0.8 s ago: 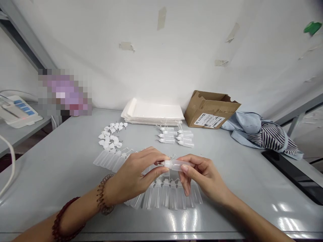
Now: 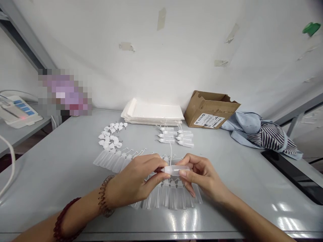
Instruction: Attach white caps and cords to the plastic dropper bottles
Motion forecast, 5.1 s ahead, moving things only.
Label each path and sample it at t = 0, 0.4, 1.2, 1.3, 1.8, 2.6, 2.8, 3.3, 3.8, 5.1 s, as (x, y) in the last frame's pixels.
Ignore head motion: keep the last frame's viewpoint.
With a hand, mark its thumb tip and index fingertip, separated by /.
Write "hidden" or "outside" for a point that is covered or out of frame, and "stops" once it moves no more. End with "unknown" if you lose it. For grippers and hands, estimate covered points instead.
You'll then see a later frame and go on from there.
clear dropper bottle with white cap: (177, 171) (176, 172) (172, 164) (168, 160) (169, 141) (170, 144) stops
clear plastic dropper bottle: (197, 194) (197, 194) (197, 194) (197, 194) (197, 194) (197, 194) (197, 194) (197, 194) (196, 194) (191, 163)
small white cap: hidden hidden hidden hidden hidden hidden hidden hidden (133, 141) (146, 144)
left hand: (167, 174)/(167, 173) (166, 176)/(168, 175) (167, 164)/(160, 176) (164, 159)/(159, 167) (120, 141)/(117, 146) (121, 143)/(120, 148) (122, 143)/(121, 148) (128, 144)/(126, 148) (137, 143)/(135, 145) (149, 147)/(149, 141)
right hand: (179, 171)/(179, 173) (179, 168)/(180, 175) (174, 170)/(169, 162) (171, 162)/(164, 155) (170, 145)/(169, 142) (168, 147)/(170, 143) (171, 148)/(173, 147) (186, 171)/(187, 170) (201, 215)/(197, 189) (191, 175)/(189, 154)

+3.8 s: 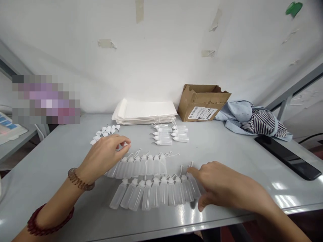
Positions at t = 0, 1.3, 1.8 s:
clear plastic dropper bottle: (194, 187) (187, 158) (164, 175)
small white cap: (126, 143) (139, 145) (154, 154)
left hand: (130, 144)/(130, 146) (143, 147)/(143, 141) (156, 155)/(156, 153)
right hand: (200, 207)/(194, 182) (187, 170)/(184, 149) (165, 192)/(157, 158)

